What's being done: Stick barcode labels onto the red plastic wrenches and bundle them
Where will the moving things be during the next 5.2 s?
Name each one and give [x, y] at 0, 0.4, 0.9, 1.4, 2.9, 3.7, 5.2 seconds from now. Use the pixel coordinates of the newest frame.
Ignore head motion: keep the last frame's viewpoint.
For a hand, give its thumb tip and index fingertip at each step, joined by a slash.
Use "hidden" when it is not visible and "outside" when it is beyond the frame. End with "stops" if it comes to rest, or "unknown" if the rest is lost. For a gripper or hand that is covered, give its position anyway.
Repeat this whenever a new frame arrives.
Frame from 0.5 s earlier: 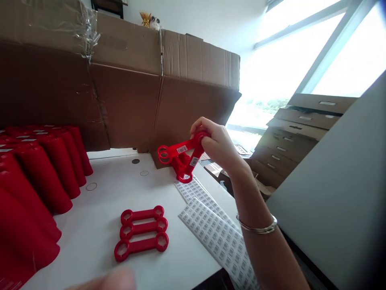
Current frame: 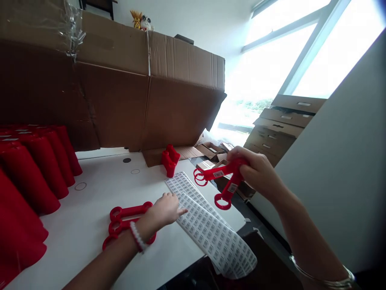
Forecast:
bunch of red plastic wrenches: [223, 179] [236, 201] [197, 197] [140, 161] [122, 165] [127, 158] [128, 152]
barcode label sheet: [214, 237] [201, 217] [167, 167] [90, 116] [82, 103] [87, 108] [94, 118]
right hand: [241, 169]/[230, 164] [248, 190]/[243, 186] [204, 180]/[195, 178] [151, 150]/[135, 153] [138, 157]/[111, 151] [139, 144]/[133, 142] [142, 140]/[143, 134]

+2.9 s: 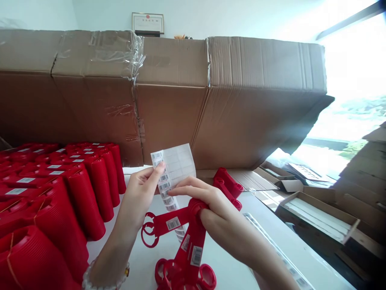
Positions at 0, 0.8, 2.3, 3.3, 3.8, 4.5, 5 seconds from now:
bunch of red plastic wrenches: [184, 230] [188, 212] [190, 203] [194, 196] [198, 192] [195, 198] [193, 205]
barcode label sheet: [176, 179] [182, 188] hidden hidden hidden hidden hidden
left hand: [169, 161]/[174, 171] [166, 169]/[175, 169] [172, 173]/[179, 166] [183, 183]/[190, 174] [180, 184]/[177, 197] [171, 182]/[159, 196] [164, 166]/[156, 178]
right hand: [205, 213]/[167, 199] [205, 189]/[197, 187] [210, 184]/[211, 173] unknown

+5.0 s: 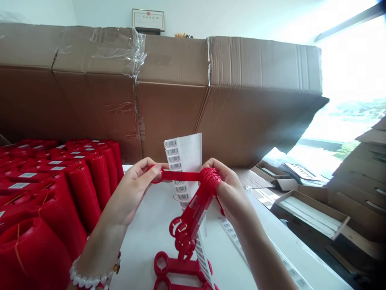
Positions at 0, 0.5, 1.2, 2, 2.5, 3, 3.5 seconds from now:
bunch of red plastic wrenches: [193, 199] [197, 202] [194, 207] [211, 210] [216, 214] [216, 216] [215, 218]
barcode label sheet: [187, 193] [188, 200] [183, 187] [199, 198] [202, 203] [202, 204] [209, 215]
left hand: [165, 163]/[157, 174] [164, 162]/[162, 172] [164, 160]/[164, 166] [188, 178]/[186, 187] [194, 180]/[188, 190] [195, 180]/[190, 188] [193, 178]/[181, 196]
right hand: [202, 178]/[208, 177] [205, 177]/[208, 179] [209, 198]/[198, 195] [221, 182]/[216, 179] [222, 184]/[219, 183] [221, 183]/[219, 184] [222, 188]/[222, 187]

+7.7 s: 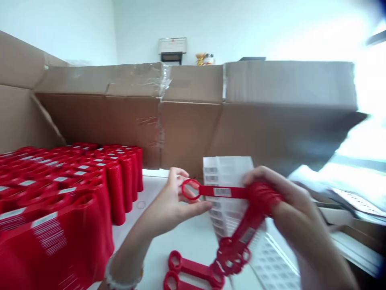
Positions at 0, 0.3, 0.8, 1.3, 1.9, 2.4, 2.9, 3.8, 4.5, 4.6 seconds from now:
bunch of red plastic wrenches: [242, 216] [244, 220] [248, 203] [220, 215] [228, 222] [234, 226] [234, 225] [231, 218] [231, 212] [231, 210]
barcode label sheet: [230, 209] [235, 218] [163, 217] stops
left hand: [219, 202]/[194, 182] [219, 204]/[201, 187] [165, 178]/[168, 176] unknown
right hand: [248, 191]/[246, 188] [252, 187]/[251, 183] [278, 195]/[264, 187] [231, 194]/[227, 193] [218, 196]/[216, 200] [219, 194]/[218, 199] [225, 193]/[228, 198] [231, 190]/[231, 193] [242, 185]/[240, 194] [245, 185]/[243, 195]

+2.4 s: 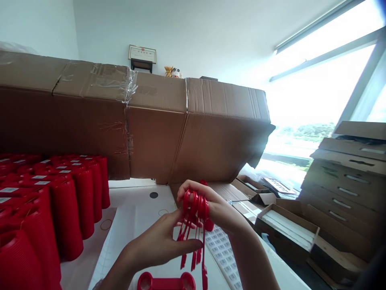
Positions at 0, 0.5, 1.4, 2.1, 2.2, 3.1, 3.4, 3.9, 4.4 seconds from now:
bunch of red plastic wrenches: [193, 226] [194, 225] [192, 218] [190, 213] [191, 210] [194, 199] [182, 200] [180, 200] [174, 192]
left hand: [204, 244]/[205, 223] [201, 245]/[203, 236] [203, 273]/[197, 246] [186, 213]/[189, 234] [183, 215]/[189, 232] [171, 189]/[181, 199] [150, 179]/[159, 196] [173, 199]/[168, 191] [169, 190]/[167, 187]
right hand: [180, 197]/[180, 202] [185, 195]/[188, 199] [191, 191]/[190, 193] [199, 185]/[197, 194] [201, 184]/[199, 194] [214, 178]/[210, 192] [199, 182]/[195, 197] [205, 183]/[200, 196] [199, 191]/[189, 189]

